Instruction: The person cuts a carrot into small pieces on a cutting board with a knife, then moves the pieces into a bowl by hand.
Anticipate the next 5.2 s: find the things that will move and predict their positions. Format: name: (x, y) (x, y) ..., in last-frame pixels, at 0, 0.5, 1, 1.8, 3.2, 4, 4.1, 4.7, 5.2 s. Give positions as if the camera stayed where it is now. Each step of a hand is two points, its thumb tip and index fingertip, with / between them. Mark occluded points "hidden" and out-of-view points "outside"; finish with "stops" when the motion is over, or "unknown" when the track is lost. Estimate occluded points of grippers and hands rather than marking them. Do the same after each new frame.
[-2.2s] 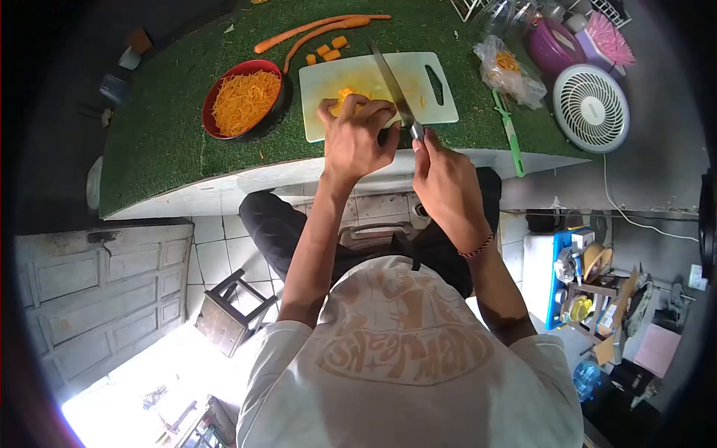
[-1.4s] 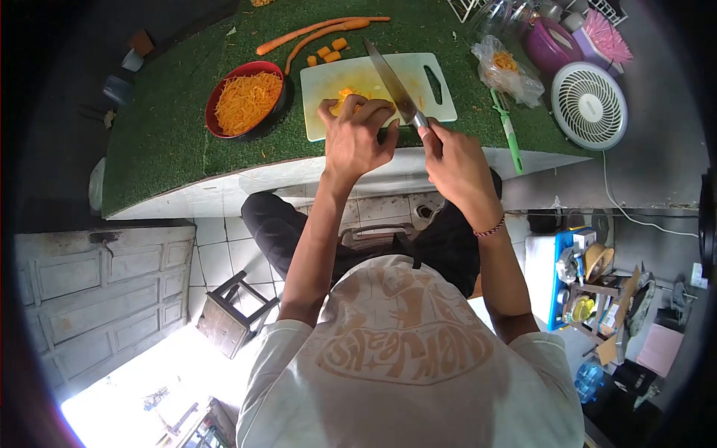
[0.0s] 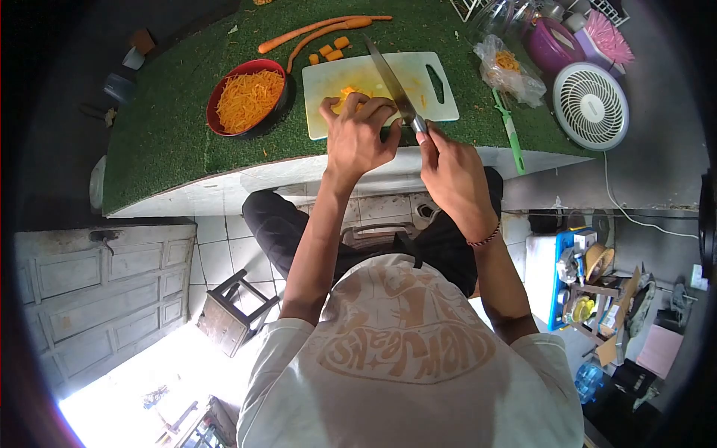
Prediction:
kitchen knife: (402, 99) (401, 103) (412, 88) (417, 87) (409, 88) (413, 101) (411, 102) (411, 98) (411, 89)
left hand: (393, 123)/(394, 113) (394, 122)/(393, 113) (392, 120)/(391, 117) (358, 112)/(349, 108) (394, 116)/(396, 110) stops
right hand: (419, 137)/(427, 140) (411, 139)/(421, 137) (430, 121)/(431, 129) (434, 122)/(437, 129) (425, 123)/(429, 128) (423, 134)/(431, 137) (421, 137)/(429, 140) (422, 129)/(430, 139) (427, 111)/(427, 130)

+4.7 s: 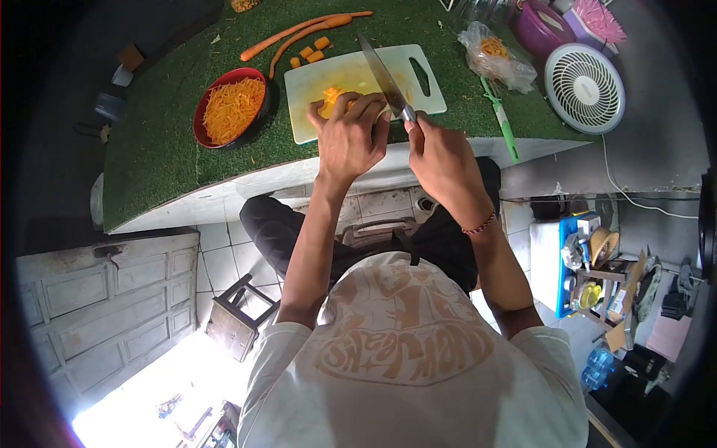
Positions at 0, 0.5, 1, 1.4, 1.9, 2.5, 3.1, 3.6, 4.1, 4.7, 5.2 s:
kitchen knife: (393, 94) (392, 84) (392, 90) (390, 92) (390, 93) (393, 82) (394, 90) (367, 72) (360, 67) (413, 94) (388, 105)
left hand: (383, 117)/(381, 107) (383, 117)/(381, 107) (382, 118)/(381, 108) (382, 119)/(381, 108) (380, 119)/(380, 109) (378, 118)/(382, 110) (395, 108)/(392, 88) (408, 108)/(403, 91) (409, 103)/(404, 83) (343, 82)/(343, 72) (347, 112)/(342, 110)
right hand: (406, 125)/(417, 134) (411, 105)/(413, 125) (410, 123)/(414, 131) (409, 127)/(417, 134) (407, 132)/(416, 137) (411, 104)/(413, 127) (410, 125)/(415, 105) (409, 143)/(410, 118) (404, 140)/(405, 115) (429, 134)/(431, 117) (413, 144)/(416, 145)

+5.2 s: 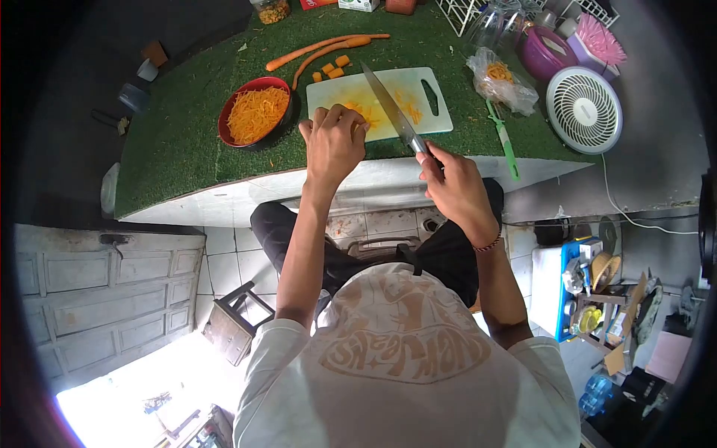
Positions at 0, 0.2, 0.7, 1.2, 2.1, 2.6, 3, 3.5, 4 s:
kitchen knife: (400, 121) (400, 121) (409, 118) (398, 118) (396, 116) (394, 105) (394, 114) (393, 115) (390, 109)
pile of thin carrot slices: (358, 113) (360, 113) (367, 106) (351, 111) stops
left hand: (362, 126)/(358, 124) (360, 122)/(355, 121) (379, 119)/(378, 117) (383, 135)/(384, 127) stops
right hand: (421, 158)/(424, 159) (420, 158)/(423, 161) (429, 158)/(432, 163) (412, 154)/(416, 157) (412, 149)/(417, 151) (412, 128)/(416, 142) (410, 145)/(416, 148) (411, 147)/(418, 149) (401, 141)/(409, 138)

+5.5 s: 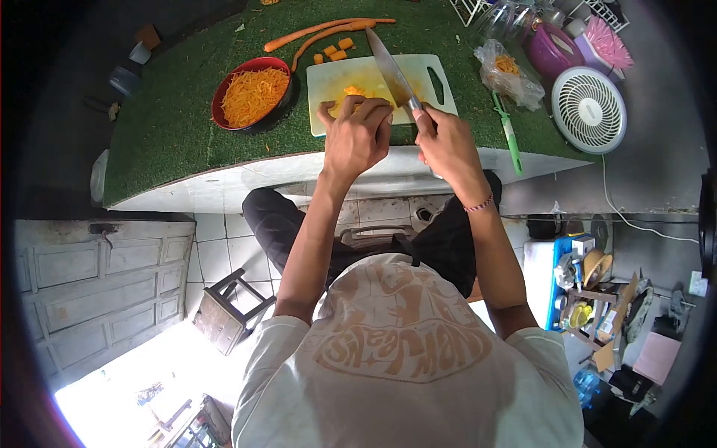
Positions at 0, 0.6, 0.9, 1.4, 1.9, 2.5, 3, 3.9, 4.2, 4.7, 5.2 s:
kitchen knife: (399, 86) (399, 97) (399, 98) (391, 88) (406, 92) (394, 99) (409, 92) (396, 102) stops
left hand: (384, 118)/(389, 111) (385, 120)/(387, 113) (384, 120)/(386, 113) (384, 121)/(387, 115) (384, 119)/(387, 113) (378, 121)/(382, 114) (376, 115)/(371, 112) (329, 170)/(345, 154) (344, 142)/(350, 139) (372, 115)/(368, 113) (366, 112)/(361, 106)
right hand: (416, 112)/(416, 124) (416, 131)/(421, 137) (417, 133)/(423, 138) (402, 112)/(409, 117) (424, 125)/(427, 131) (411, 130)/(416, 137) (426, 125)/(427, 130) (418, 137)/(419, 141) stops

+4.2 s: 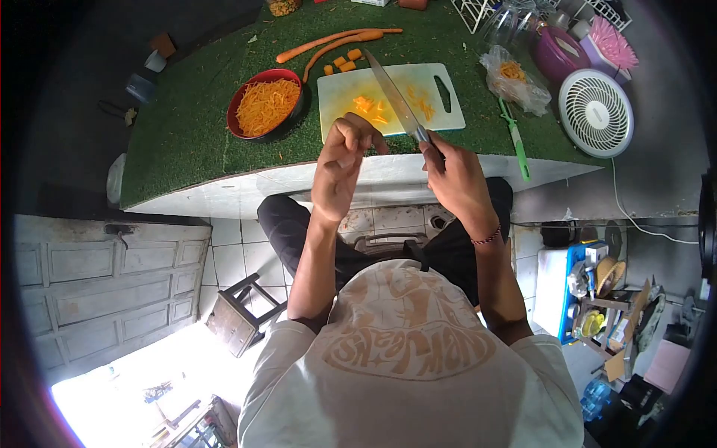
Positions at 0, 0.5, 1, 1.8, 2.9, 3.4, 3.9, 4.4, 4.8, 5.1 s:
left hand: (350, 151)/(356, 148) (380, 125)/(376, 122) (374, 121)/(370, 116) (388, 126)/(383, 118) (395, 135)/(394, 117) (390, 126)/(391, 106) (382, 126)/(384, 118) (384, 126)/(384, 119) (391, 119)/(390, 112) (395, 118)/(394, 111)
right hand: (423, 148)/(423, 148) (423, 148)/(425, 150) (424, 149)/(426, 152) (427, 153)/(430, 156) (425, 162)/(429, 163) (419, 146)/(426, 148) (422, 152)/(430, 153) (424, 158)/(433, 147) stops

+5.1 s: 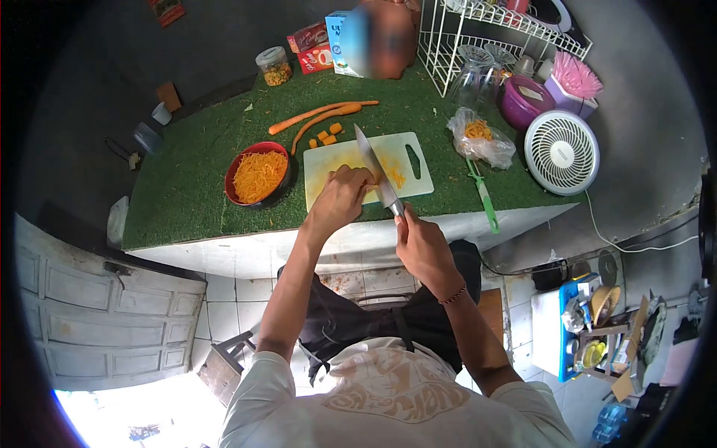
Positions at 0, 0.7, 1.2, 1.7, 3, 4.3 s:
left hand: (370, 188)/(369, 182) (363, 187)/(372, 187) (365, 183)/(371, 179) (369, 207)/(371, 195) (366, 209)/(370, 200) (369, 210)/(369, 200)
right hand: (396, 221)/(405, 211) (397, 221)/(407, 212) (398, 219)/(408, 213) (402, 223)/(409, 223) (383, 241)/(398, 216) (392, 216)/(399, 211)

